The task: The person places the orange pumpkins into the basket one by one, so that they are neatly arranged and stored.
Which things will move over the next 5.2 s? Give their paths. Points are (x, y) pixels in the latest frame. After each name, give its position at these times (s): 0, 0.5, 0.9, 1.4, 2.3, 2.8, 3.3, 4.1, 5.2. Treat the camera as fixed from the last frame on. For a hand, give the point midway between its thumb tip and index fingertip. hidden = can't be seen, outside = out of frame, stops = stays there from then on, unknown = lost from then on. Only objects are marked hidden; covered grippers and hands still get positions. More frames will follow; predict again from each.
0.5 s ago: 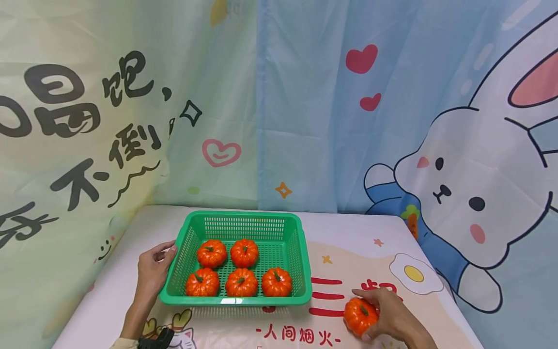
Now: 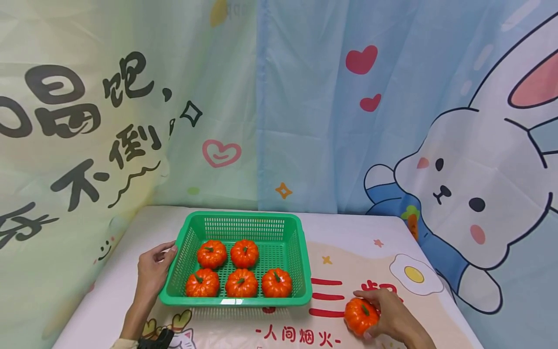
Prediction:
small orange pumpkin: (361, 317) (361, 315) (358, 311) (353, 303) (344, 290) (340, 283) (335, 276) (325, 263) (296, 255)
right hand: (359, 308) (359, 307) (358, 303) (353, 296) (344, 284) (341, 278) (336, 271) (326, 259) (300, 251)

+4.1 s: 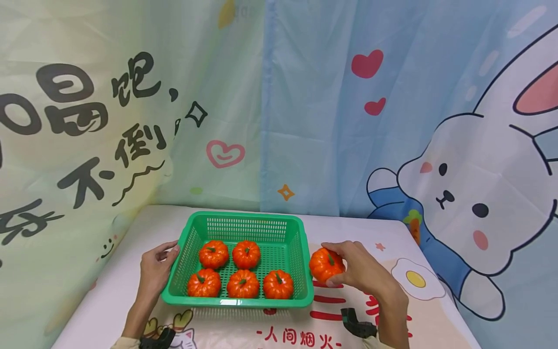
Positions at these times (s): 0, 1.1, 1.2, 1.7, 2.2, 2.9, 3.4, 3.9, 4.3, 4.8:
small orange pumpkin: (327, 266) (299, 256) (296, 255) (289, 252) (285, 251) (281, 251) (279, 253) stops
right hand: (328, 262) (302, 252) (300, 251) (291, 249) (286, 249) (284, 251) (282, 249) (281, 254) stops

